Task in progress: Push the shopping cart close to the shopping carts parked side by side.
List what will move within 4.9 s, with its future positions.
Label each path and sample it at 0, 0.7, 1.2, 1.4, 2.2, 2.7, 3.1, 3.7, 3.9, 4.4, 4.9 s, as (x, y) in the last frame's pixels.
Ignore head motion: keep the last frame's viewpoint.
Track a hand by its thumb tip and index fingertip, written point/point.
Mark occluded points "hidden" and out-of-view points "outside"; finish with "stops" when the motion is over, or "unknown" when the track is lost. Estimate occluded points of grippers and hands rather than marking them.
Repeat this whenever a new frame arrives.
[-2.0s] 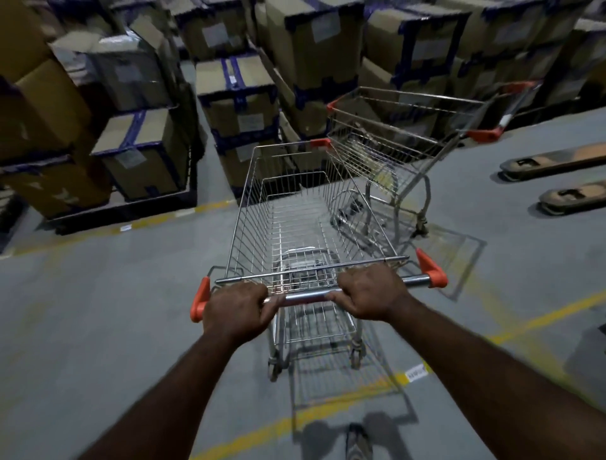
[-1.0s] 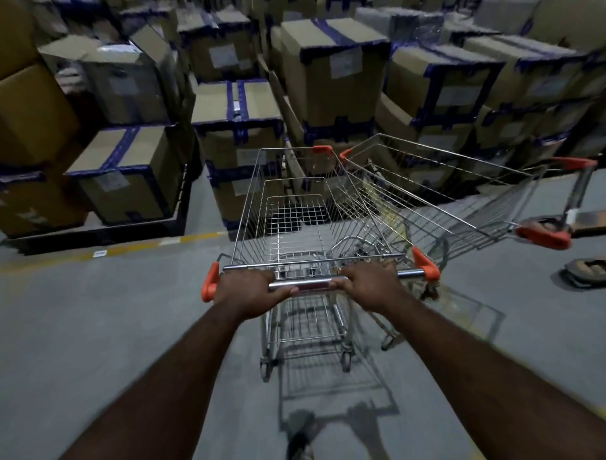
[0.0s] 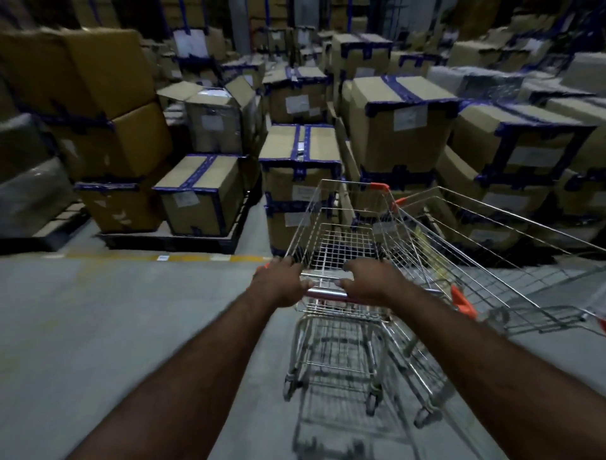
metal shopping cart with orange handle ends: (343, 256) (322, 321) stops
left hand: (313, 279)/(300, 265) outside unknown
right hand: (335, 280)/(345, 268) outside unknown

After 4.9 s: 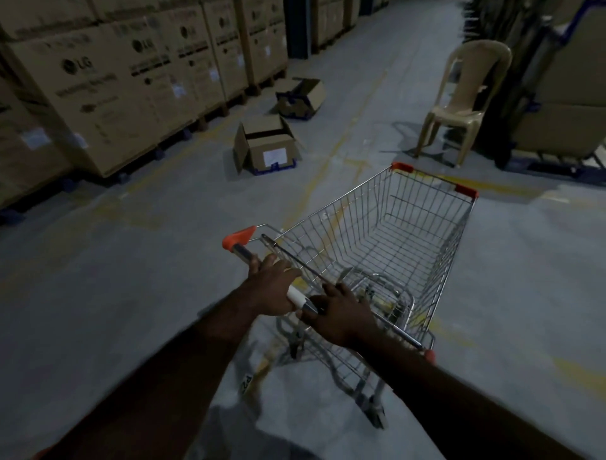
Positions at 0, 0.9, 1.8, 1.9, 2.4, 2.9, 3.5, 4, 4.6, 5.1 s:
metal shopping cart with white handle label: (374, 264) (415, 263) (528, 297) (544, 301) outside outside outside outside outside outside
left hand: (295, 304)/(300, 268) (343, 291)/(347, 256) (467, 293)/(477, 265) (483, 295)/(495, 267) outside/(598, 288) outside outside outside outside outside
right hand: (298, 309)/(309, 299) (344, 280)/(355, 288) (475, 286)/(484, 309) (494, 288)/(502, 305) outside outside outside outside outside outside

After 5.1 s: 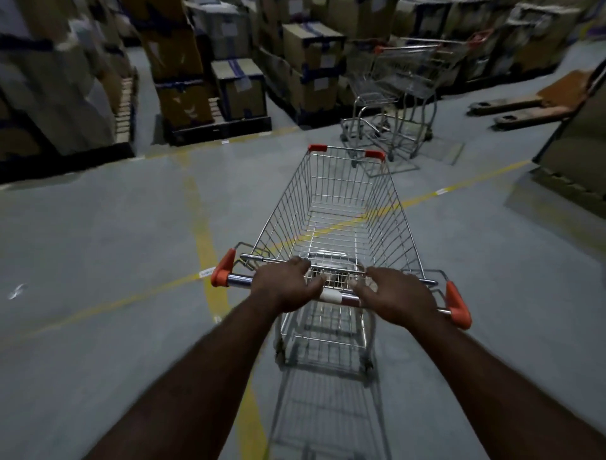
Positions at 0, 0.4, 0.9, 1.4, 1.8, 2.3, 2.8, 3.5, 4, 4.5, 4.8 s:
metal shopping cart with white handle label: (333, 239) (318, 187) (316, 128) (312, 95) (314, 75) (326, 55) (324, 45) (323, 35) (332, 28) (338, 26) (339, 24)
left hand: (324, 276)/(307, 261) (307, 217)/(297, 211) (299, 154)/(293, 154) (298, 112)/(295, 113) (303, 92)/(301, 94) (319, 70)/(314, 75) (323, 59)/(316, 65) (326, 48)/(319, 56) (331, 46)/(323, 53) (335, 46)/(326, 54) (329, 45)/(321, 54)
right hand: (351, 278)/(363, 273) (327, 219)/(342, 221) (315, 158)/(330, 165) (310, 115)/(323, 127) (313, 89)/(325, 101) (329, 70)/(337, 80) (333, 59)/(339, 66) (334, 46)/(338, 52) (340, 44)/(342, 50) stops

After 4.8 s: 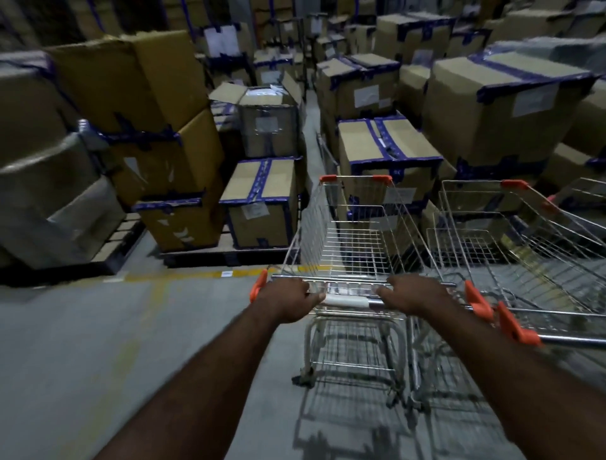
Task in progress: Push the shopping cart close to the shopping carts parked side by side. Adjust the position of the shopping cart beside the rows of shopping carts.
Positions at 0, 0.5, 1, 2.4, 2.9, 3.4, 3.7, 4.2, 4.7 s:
left hand: (323, 293)/(303, 300) (112, 407)/(91, 372) unknown
right hand: (371, 286)/(388, 282) (137, 381)/(166, 336) unknown

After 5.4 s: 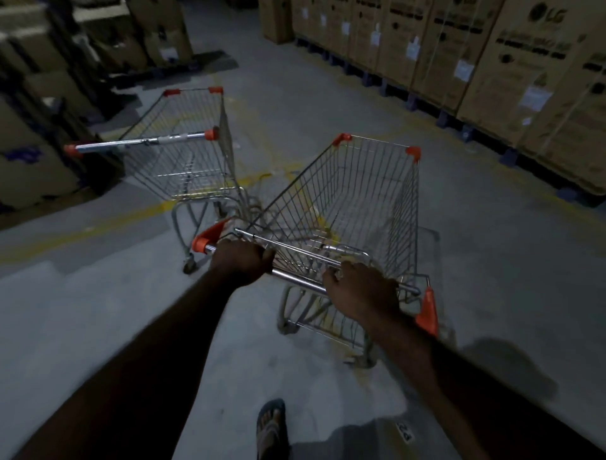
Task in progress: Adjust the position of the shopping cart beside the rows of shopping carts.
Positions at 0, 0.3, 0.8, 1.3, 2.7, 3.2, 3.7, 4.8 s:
metal shopping cart with orange corners: (346, 228) (338, 239) (320, 256) (285, 295) outside outside outside outside
left hand: (277, 248)/(263, 267) (294, 281)/(277, 303) (330, 355)/(310, 374) outside/(333, 441) outside outside outside unknown
right hand: (328, 266)/(344, 269) (353, 294)/(364, 288) (409, 353)/(403, 341) (445, 393)/(419, 360) outside outside outside outside

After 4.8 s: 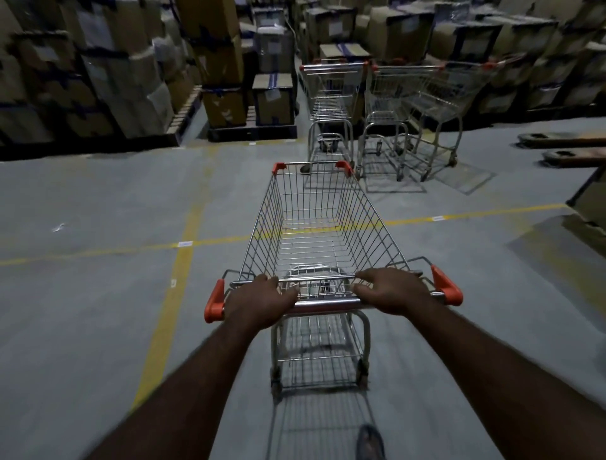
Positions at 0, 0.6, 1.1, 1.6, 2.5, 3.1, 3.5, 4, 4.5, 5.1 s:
metal shopping cart with orange corners: (317, 248) (315, 162) (291, 128) (274, 103) (266, 76) (256, 67) (255, 64) (256, 59) (258, 59) (262, 59)
left hand: (299, 286)/(276, 279) (303, 184)/(283, 189) (283, 144)/(270, 152) (267, 115)/(256, 123) (258, 85)/(250, 91) (247, 73)/(242, 81) (245, 70)/(241, 76) (249, 67)/(244, 73) stops
right hand: (352, 284)/(357, 272) (336, 181)/(339, 184) (311, 138)/(313, 142) (291, 110)/(295, 117) (276, 81)/(281, 88) (264, 74)/(270, 78) (261, 68)/(268, 75) (264, 62)/(270, 71) stops

